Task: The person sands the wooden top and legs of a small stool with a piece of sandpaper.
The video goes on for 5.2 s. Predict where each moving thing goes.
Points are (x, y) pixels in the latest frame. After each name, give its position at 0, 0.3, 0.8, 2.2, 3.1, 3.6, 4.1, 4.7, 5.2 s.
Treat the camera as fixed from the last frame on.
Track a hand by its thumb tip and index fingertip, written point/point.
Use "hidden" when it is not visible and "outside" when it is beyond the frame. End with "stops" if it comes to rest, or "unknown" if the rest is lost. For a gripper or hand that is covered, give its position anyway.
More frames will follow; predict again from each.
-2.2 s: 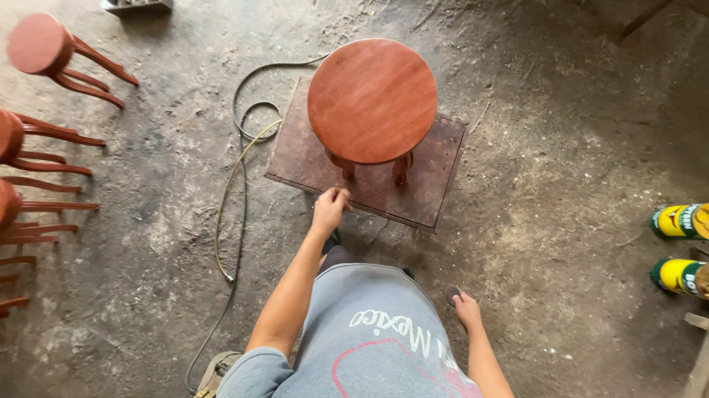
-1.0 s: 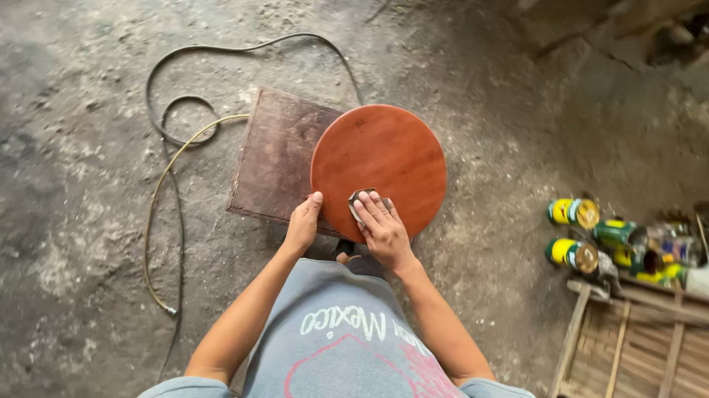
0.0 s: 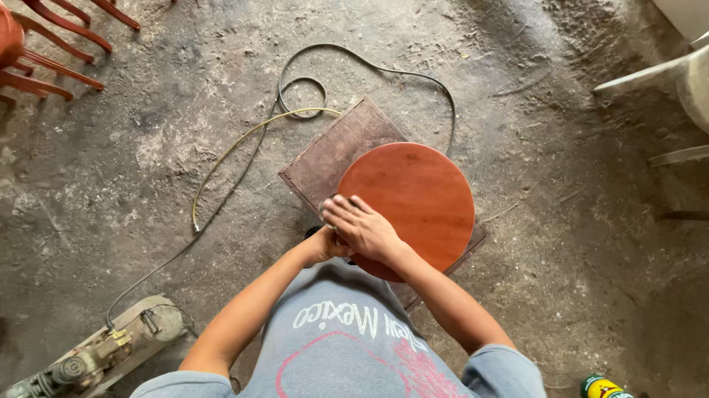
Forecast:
round red-brown wooden stool: (404, 211) (395, 205) (399, 199) (385, 205) (382, 197) (372, 192) (373, 196) (398, 196) (411, 210)
gray piece of sandpaper: (329, 210) (331, 209) (373, 159) (384, 193) (369, 163) (439, 154) (436, 161) (434, 159) (445, 175)
left hand: (355, 255)/(353, 214) (345, 248)/(344, 208) (346, 228)/(336, 189) (332, 172)/(350, 151) (323, 175)/(331, 160) (315, 188)/(311, 189) (316, 198)/(308, 192) (359, 187)/(365, 152) (387, 163)/(393, 132)
right hand: (350, 216)/(333, 196) (349, 213)/(336, 194) (380, 182)/(372, 162) (369, 202)/(386, 189) (359, 182)/(367, 164) (428, 167)/(435, 151) (431, 175)/(438, 161) (423, 176)/(432, 159) (430, 189)/(445, 175)

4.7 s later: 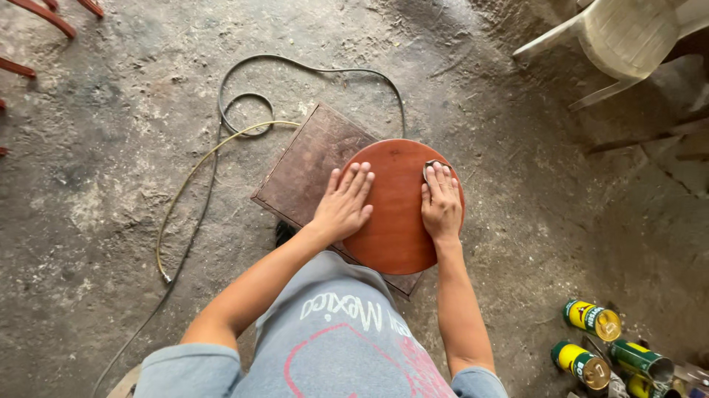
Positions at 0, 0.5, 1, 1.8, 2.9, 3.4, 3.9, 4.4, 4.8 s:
round red-brown wooden stool: (399, 207) (405, 211) (411, 209) (411, 207) (408, 206) (408, 201) (410, 198) stops
gray piece of sandpaper: (432, 169) (445, 181) (452, 191) (451, 190) (447, 189) (449, 185) stops
left hand: (369, 209)/(368, 175) (392, 182)/(392, 152) (399, 181)/(399, 154) (395, 176)/(387, 147) (372, 181)/(374, 153) (350, 212)/(361, 184) (353, 226)/(358, 188) stops
right hand: (426, 186)/(429, 169) (435, 197)/(445, 182) (439, 205)/(452, 192) (441, 202)/(450, 191) (437, 203)/(446, 191) (438, 198)/(448, 186) stops

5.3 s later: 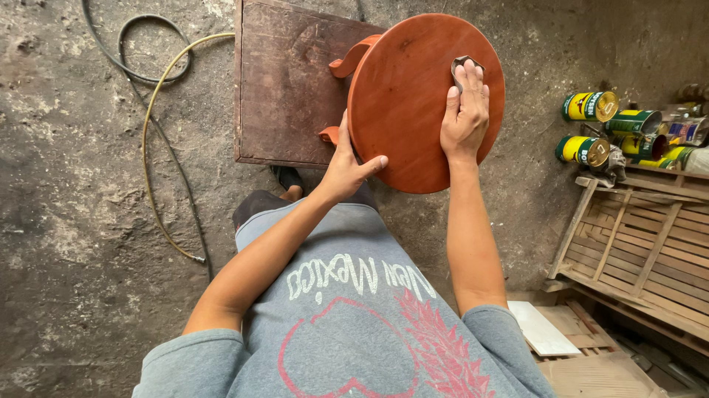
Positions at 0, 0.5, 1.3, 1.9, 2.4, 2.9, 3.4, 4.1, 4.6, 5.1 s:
round red-brown wooden stool: (423, 104) (422, 101) (423, 98) (422, 102) (415, 108) (425, 140) (483, 124) (508, 107) (493, 136) (421, 106)
gray piece of sandpaper: (463, 66) (463, 64) (463, 59) (462, 64) (488, 110) (474, 184) (536, 121) (554, 87) (560, 123) (484, 63)
left hand: (384, 160)/(348, 105) (372, 171)/(347, 104) (353, 153)/(354, 126) (344, 150)/(344, 125) (345, 136)/(389, 115) (368, 172)/(408, 158) (457, 184)/(499, 154) (515, 157)/(543, 144) (459, 113)/(446, 98) (370, 94)/(364, 80)
right hand: (455, 88)/(458, 68) (455, 86)/(457, 65) (456, 82)/(460, 62) (453, 85)/(459, 64) (511, 111)/(500, 103) (470, 187)/(470, 178) (534, 123)/(528, 126) (551, 92)/(544, 96) (557, 120)/(550, 117) (486, 67)/(479, 67)

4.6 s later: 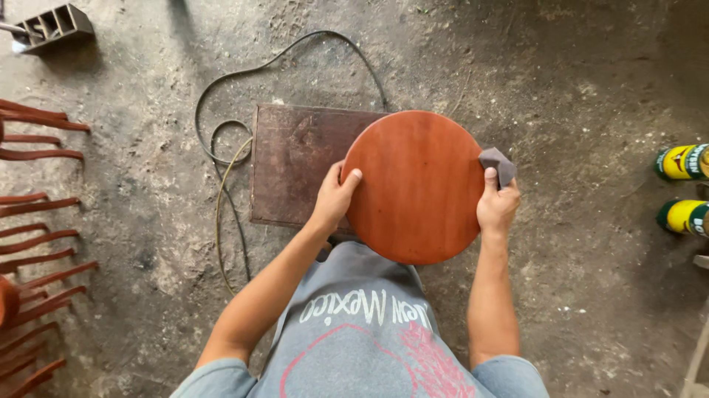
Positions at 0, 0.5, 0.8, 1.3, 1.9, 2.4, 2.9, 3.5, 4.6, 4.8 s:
round red-brown wooden stool: (414, 187) (341, 170) (323, 144) (312, 128) (312, 147) (327, 146) (329, 155) (326, 146) (319, 156) (320, 160)
gray piece of sandpaper: (498, 165) (403, 126) (388, 95) (409, 228) (343, 223) (335, 239) (331, 244) (339, 202) hidden hidden
left hand: (358, 169)/(356, 159) (278, 165)/(281, 157) (260, 140)/(258, 138) (285, 124)/(283, 109) (316, 153)/(315, 146) (324, 146)/(324, 142) (327, 148)/(327, 145) (321, 138)/(320, 131) (315, 162)/(315, 156) (316, 162)/(317, 158)
right hand: (487, 162)/(491, 161) (401, 128)/(405, 130) (385, 101)/(392, 107) (402, 224)/(409, 232) (344, 225)/(349, 210) (336, 246)/(339, 238) (330, 243)/(334, 237) (327, 205)/(338, 188) (393, 168)/(387, 155) (364, 206)/(365, 192)

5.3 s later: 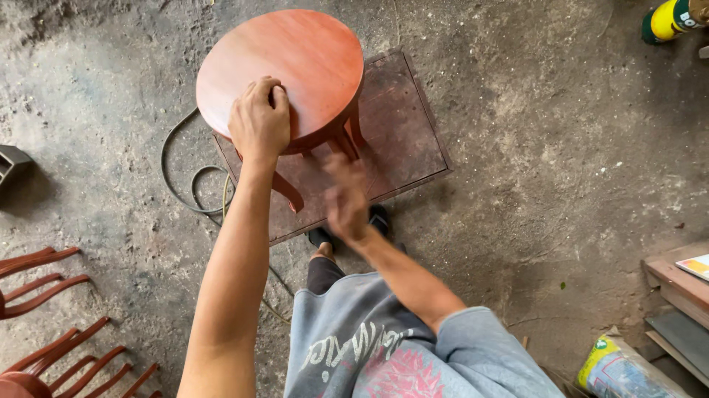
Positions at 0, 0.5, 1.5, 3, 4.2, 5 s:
round red-brown wooden stool: (282, 84) (283, 51) (331, 66) (113, 64) (137, 86) (138, 73)
gray piece of sandpaper: hidden hidden (361, 138) (389, 156) hidden (309, 120)
left hand: (277, 83)/(277, 80) (280, 93)/(280, 87) (312, 78)/(311, 68) (311, 82)/(302, 65) (319, 110)/(327, 108) (342, 125)/(306, 107)
right hand: (334, 186)/(328, 163) (350, 24)/(337, 31) (360, 148)/(365, 129) (390, 170)/(394, 164) (261, 68)/(260, 57) (256, 63)/(253, 48)

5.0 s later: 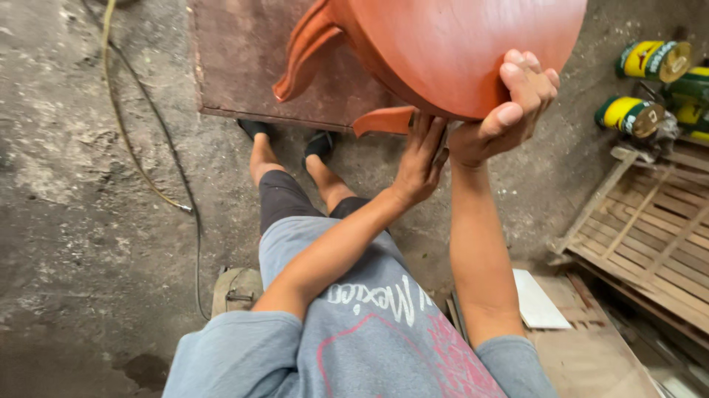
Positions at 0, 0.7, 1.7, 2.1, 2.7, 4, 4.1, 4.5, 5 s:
round red-brown wooden stool: (449, 50) (557, 127) (460, 158) (438, 125) (438, 125) (438, 125) (438, 125) (438, 125) (491, 94)
gray piece of sandpaper: (414, 119) (166, 199) (354, 189) (253, 256) (250, 333) (413, 224) (412, 219) (410, 181) (452, 204)
left hand: (437, 147)/(434, 116) (166, 187)/(158, 188) (347, 191)/(362, 172) (264, 252)/(257, 238) (257, 327)/(245, 318) (414, 233)/(398, 239) (409, 229)/(394, 238) (404, 193)/(379, 214) (455, 212)/(442, 220)
right hand: (509, 109)/(503, 70) (438, 166)/(491, 133) (427, 169)/(412, 159) (416, 195)/(434, 177) (430, 268)/(427, 261) (468, 187)/(464, 169) (479, 188)/(476, 170) (515, 151)/(506, 132) (519, 28)/(489, 21)

